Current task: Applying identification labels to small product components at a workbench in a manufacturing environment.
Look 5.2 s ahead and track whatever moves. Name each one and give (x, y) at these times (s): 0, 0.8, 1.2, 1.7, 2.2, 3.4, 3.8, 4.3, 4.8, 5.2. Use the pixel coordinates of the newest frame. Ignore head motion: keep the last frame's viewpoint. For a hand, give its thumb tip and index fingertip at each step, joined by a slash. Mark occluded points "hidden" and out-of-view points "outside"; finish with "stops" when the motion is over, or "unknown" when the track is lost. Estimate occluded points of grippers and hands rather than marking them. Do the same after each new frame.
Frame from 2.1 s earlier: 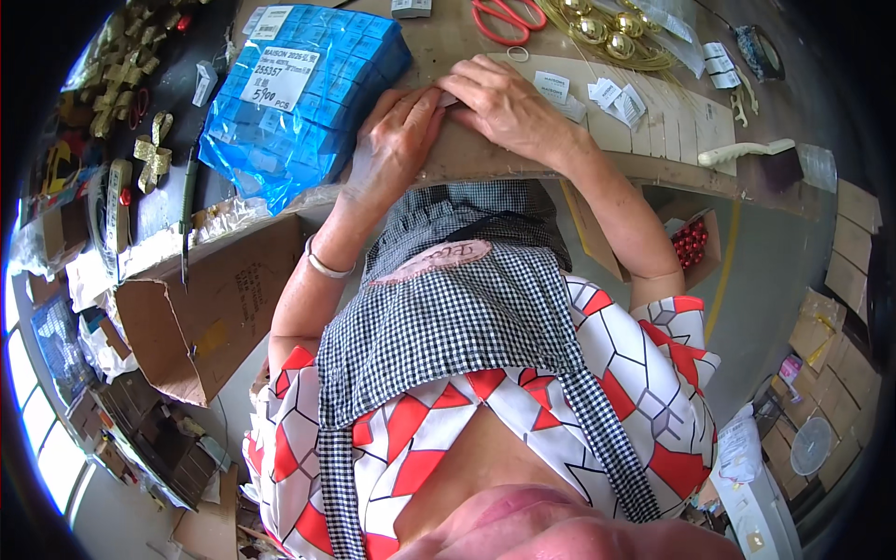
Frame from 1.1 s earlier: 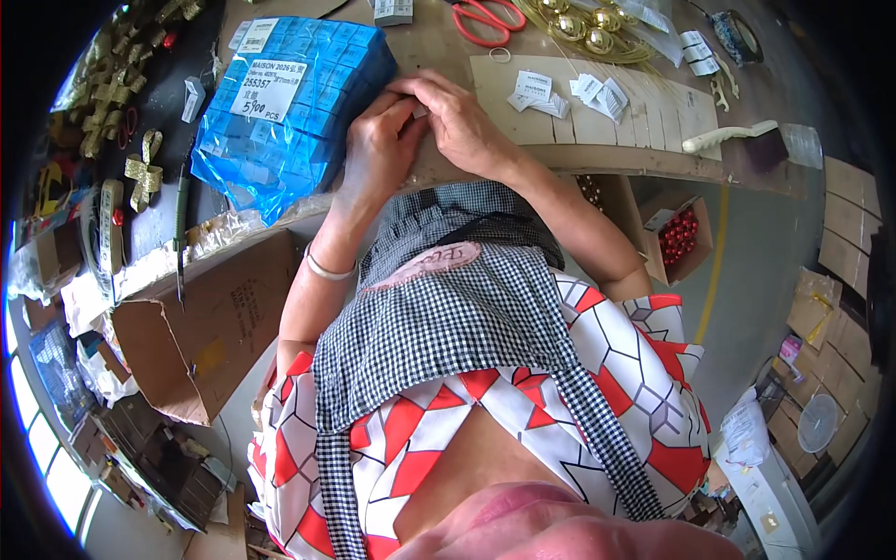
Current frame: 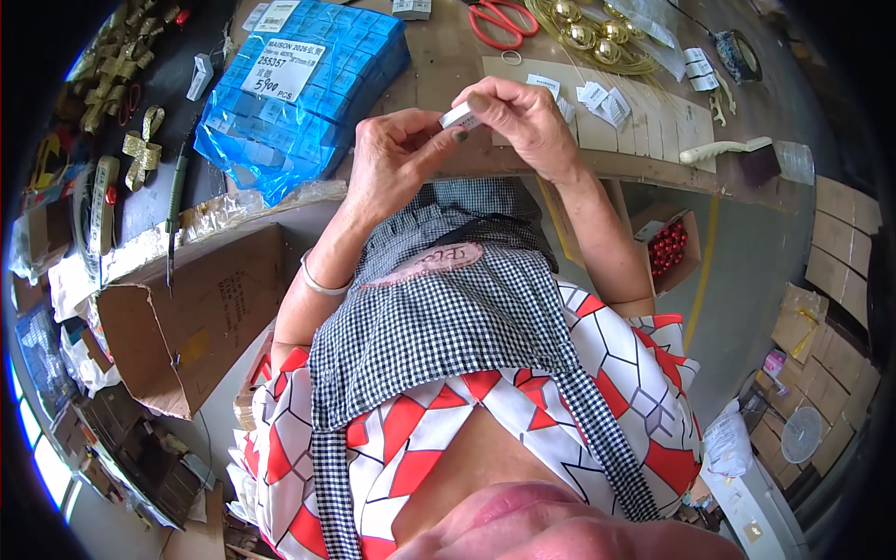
stack of white paper labels: (459, 116) (454, 134) (450, 178) (455, 183) (461, 188) (476, 171) (476, 182) (479, 180) (469, 173) (483, 159)
left hand: (456, 133)/(450, 128) (455, 139)/(456, 160) (449, 179)/(451, 195) (456, 197)/(455, 210) (458, 187)/(465, 201) (473, 177)/(483, 190) (475, 178)/(484, 198) (475, 172)/(483, 197) (478, 170)/(482, 181) (460, 155)/(466, 174)
right hand: (470, 99)/(461, 107) (459, 109)/(445, 107) (448, 151)/(455, 191) (439, 174)/(451, 198) (446, 147)/(456, 202) (463, 135)/(459, 187) (463, 149)/(461, 182) (469, 149)/(460, 185) (464, 156)/(470, 175) (503, 113)/(492, 168)

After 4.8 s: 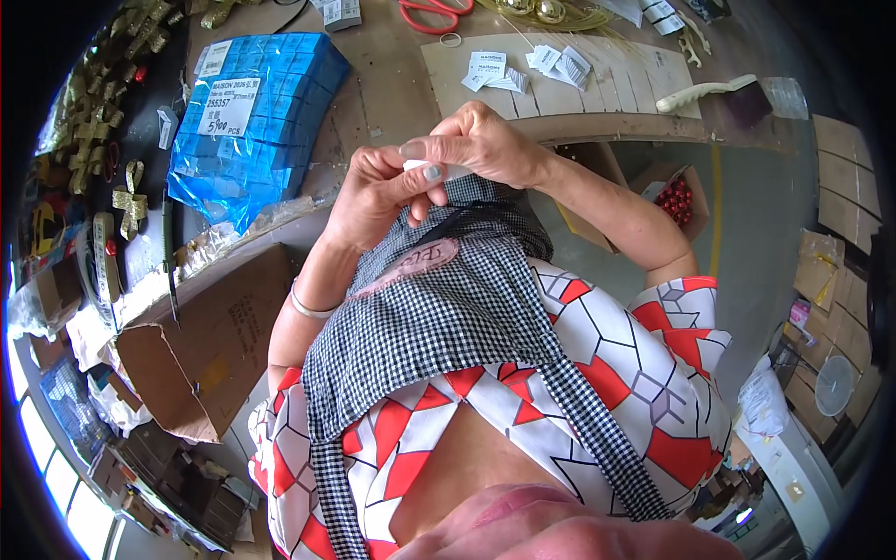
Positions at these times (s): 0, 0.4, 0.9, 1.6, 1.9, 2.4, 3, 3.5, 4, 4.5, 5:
stack of white paper labels: (427, 169) (433, 153) (424, 147) (416, 145) (418, 148) (418, 147) stops
left hand: (433, 164)/(441, 175) (410, 154)/(421, 171) (392, 153)/(414, 162) (384, 152)/(412, 157) (388, 156)/(418, 154) unknown
right hand: (418, 153)/(432, 170) (439, 102)/(449, 159) (469, 122)/(432, 129) (458, 127)/(429, 127) (461, 126)/(433, 132) (457, 128)/(429, 128) (458, 128)/(429, 127) (455, 125)/(431, 131) stops

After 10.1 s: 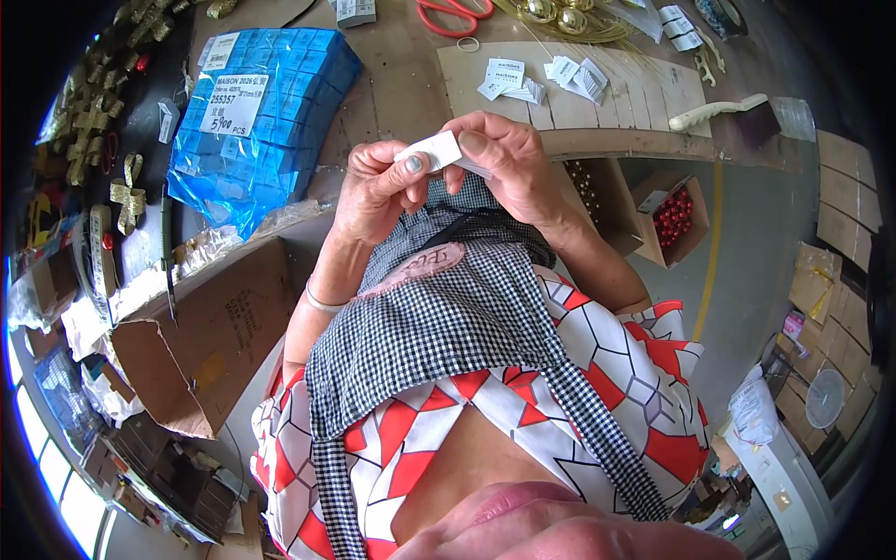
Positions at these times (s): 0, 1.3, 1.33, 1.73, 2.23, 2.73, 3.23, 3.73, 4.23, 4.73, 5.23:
stack of white paper labels: (428, 154) (415, 133) (417, 134) (435, 165) (432, 160) (443, 155) (437, 151) (433, 153) stops
left hand: (415, 158)/(424, 169) (403, 137)/(411, 155) (405, 138)/(413, 156) (444, 170)/(446, 178) (416, 159)/(420, 180) (428, 154)/(436, 173) (414, 155)/(427, 169) (410, 155)/(425, 169) (411, 160)/(427, 173) (406, 159)/(423, 169) (404, 159)/(427, 170)
right hand: (464, 136)/(440, 140) (499, 77)/(493, 63) (495, 79)/(490, 64) (449, 157)/(450, 159) (457, 141)/(453, 161) (457, 143)/(459, 156) (487, 145)/(450, 139) (477, 150)/(447, 143) (485, 148)/(447, 138) (474, 151)/(448, 141) (488, 138)/(446, 153)

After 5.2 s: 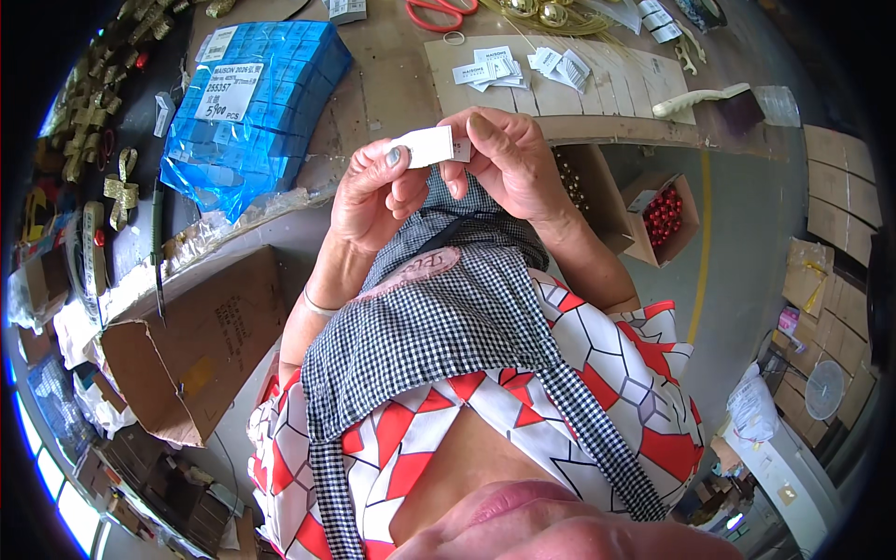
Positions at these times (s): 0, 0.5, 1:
stack of white paper labels: (424, 147) (421, 126) (406, 122)
left hand: (395, 148)/(418, 158) (389, 133)/(413, 150) (375, 129)/(396, 147)
right hand: (479, 122)/(437, 140) (450, 100)/(437, 132) (430, 92)/(420, 130)

